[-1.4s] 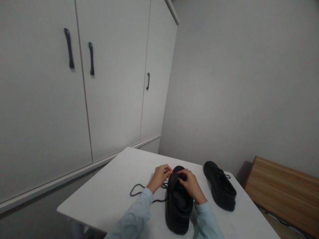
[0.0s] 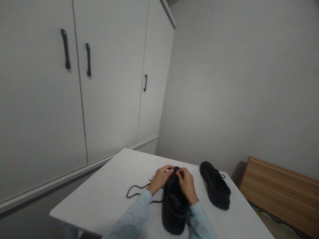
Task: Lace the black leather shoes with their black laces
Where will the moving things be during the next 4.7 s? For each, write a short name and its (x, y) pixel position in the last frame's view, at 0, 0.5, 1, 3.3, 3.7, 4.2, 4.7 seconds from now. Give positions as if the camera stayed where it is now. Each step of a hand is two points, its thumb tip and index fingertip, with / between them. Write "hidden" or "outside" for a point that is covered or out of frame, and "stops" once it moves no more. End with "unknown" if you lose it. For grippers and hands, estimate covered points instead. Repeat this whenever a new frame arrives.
black shoelace: (138, 191) (140, 191) (140, 189) (158, 180) (160, 188) (150, 184) (150, 186)
left hand: (173, 170)/(176, 169) (177, 172)/(177, 175) (185, 176)/(186, 176) unknown
right hand: (178, 172)/(177, 174) (183, 168)/(182, 170) (189, 176)/(188, 176) (197, 166)/(196, 170) (187, 168)/(186, 173) (184, 169)/(183, 174) (179, 181)/(179, 169)

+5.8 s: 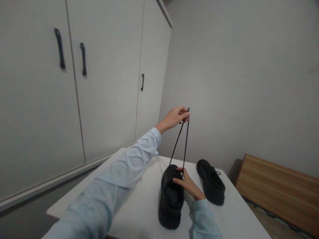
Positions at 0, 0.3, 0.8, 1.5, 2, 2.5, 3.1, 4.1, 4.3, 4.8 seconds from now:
black shoelace: (183, 143) (184, 140) (165, 155) (159, 177) (159, 175) (158, 177) (159, 177) (183, 170) (185, 171) (187, 173)
left hand: (189, 114)/(187, 116) (190, 109)/(188, 111) (167, 127)/(165, 128) (167, 171)/(166, 171) (165, 176)/(166, 175) (166, 174)/(168, 173) (167, 171)/(167, 170) (166, 171)/(164, 172) (167, 173)/(165, 172) (172, 172)/(172, 170)
right hand: (175, 179)/(177, 170) (175, 180)/(177, 170) (176, 178)/(178, 164) (174, 178)/(171, 177) (174, 181)/(169, 176) (173, 179)/(170, 177) (174, 176)/(174, 177) (200, 163)/(200, 164) (205, 162)/(206, 162) (212, 163)/(211, 161)

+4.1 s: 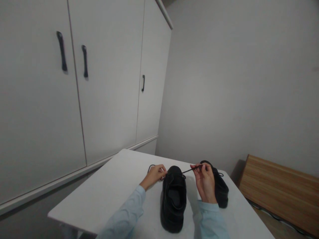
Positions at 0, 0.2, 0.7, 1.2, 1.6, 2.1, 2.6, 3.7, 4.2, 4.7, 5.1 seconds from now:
black shoelace: (185, 172) (187, 173) (189, 175) (190, 177) (187, 179) (185, 179) (185, 178) (179, 173) (169, 168) (163, 175) (163, 175)
left hand: (167, 172)/(166, 174) (169, 174)/(166, 174) (174, 174)/(174, 172) (180, 182)/(182, 179) (181, 182)/(184, 181) (180, 183)/(182, 183) (180, 183)/(182, 181) (178, 170)/(177, 172) (166, 157)/(165, 159) (164, 156)/(162, 157) (169, 166)/(169, 168)
right hand: (203, 165)/(203, 165) (208, 163)/(208, 164) (215, 164)/(214, 163) (208, 167)/(208, 168) (187, 176)/(188, 179) (185, 179)/(185, 177) (185, 179)/(184, 177) (181, 187)/(180, 171) (180, 187)/(179, 171) (181, 187)/(180, 172) (181, 187)/(181, 174)

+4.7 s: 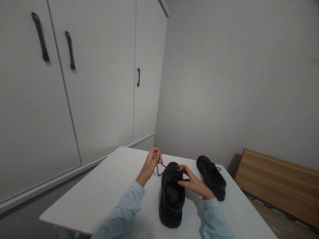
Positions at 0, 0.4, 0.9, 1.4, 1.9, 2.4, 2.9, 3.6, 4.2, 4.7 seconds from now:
black shoelace: (160, 172) (160, 172) (165, 173) (166, 173) (170, 172) (175, 173) (177, 177) (178, 178) (160, 173) (159, 172)
left hand: (161, 152)/(159, 153) (166, 163)/(167, 165) (169, 175)/(169, 175) (169, 176)/(169, 176) (171, 184)/(171, 171) (170, 188)/(172, 172) (170, 187)/(172, 171) (171, 188)/(172, 171) (150, 164)/(149, 164) (145, 167)/(144, 166)
right hand: (179, 183)/(178, 168) (179, 183)/(179, 170) (174, 178)/(173, 179) (171, 178)/(170, 180) (171, 178)/(173, 180) (180, 173)/(182, 177) (187, 172)/(188, 178) (187, 185)/(189, 189) (186, 168)/(186, 167) (180, 169)/(180, 169)

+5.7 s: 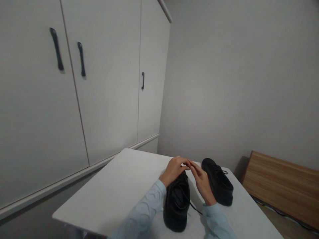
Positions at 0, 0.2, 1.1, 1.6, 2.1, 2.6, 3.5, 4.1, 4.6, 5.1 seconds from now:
black shoelace: (185, 178) (186, 178) (189, 176) (188, 177) (188, 177) (187, 177) (192, 184) (190, 183) (190, 177) (188, 173)
left hand: (189, 166)/(190, 166) (188, 170)/(188, 170) (185, 180)/(185, 178) (185, 180)/(185, 178) (184, 180)/(185, 178) (186, 179)/(184, 177) (183, 176)/(182, 176) (180, 165)/(180, 168) (184, 165)/(181, 166) (176, 164)/(176, 164)
right hand: (191, 167)/(187, 162) (187, 169)/(185, 170) (197, 171)/(197, 173) (191, 176)/(192, 178) (191, 176)/(192, 179) (189, 176)/(189, 180) (191, 174)/(190, 177) (189, 175)/(186, 173) (191, 169)/(190, 170) (192, 170)/(192, 172)

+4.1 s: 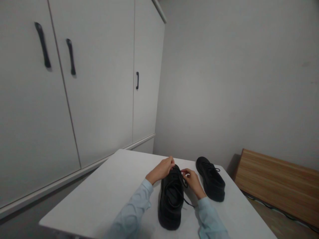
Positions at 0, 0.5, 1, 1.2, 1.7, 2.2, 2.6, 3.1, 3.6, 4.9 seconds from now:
black shoelace: (184, 182) (183, 176) (182, 172) (179, 172) (161, 167) (162, 174) (167, 178) (165, 180) (170, 178) (182, 172)
left hand: (174, 164)/(174, 167) (177, 164)/(175, 165) (170, 163)/(170, 164) (162, 153)/(164, 155) (150, 147)/(152, 143) (164, 169)/(165, 171) (167, 177)/(169, 177) (168, 178)/(169, 179) (169, 179)/(169, 175) (173, 187)/(175, 171)
right hand: (183, 174)/(180, 172) (185, 168)/(184, 169) (186, 169)/(186, 171) (186, 170)/(187, 173) (179, 174)/(178, 176) (177, 174)/(173, 178) (176, 176)/(172, 178) (174, 177)/(171, 179) (173, 177)/(171, 178) (196, 160)/(195, 164)

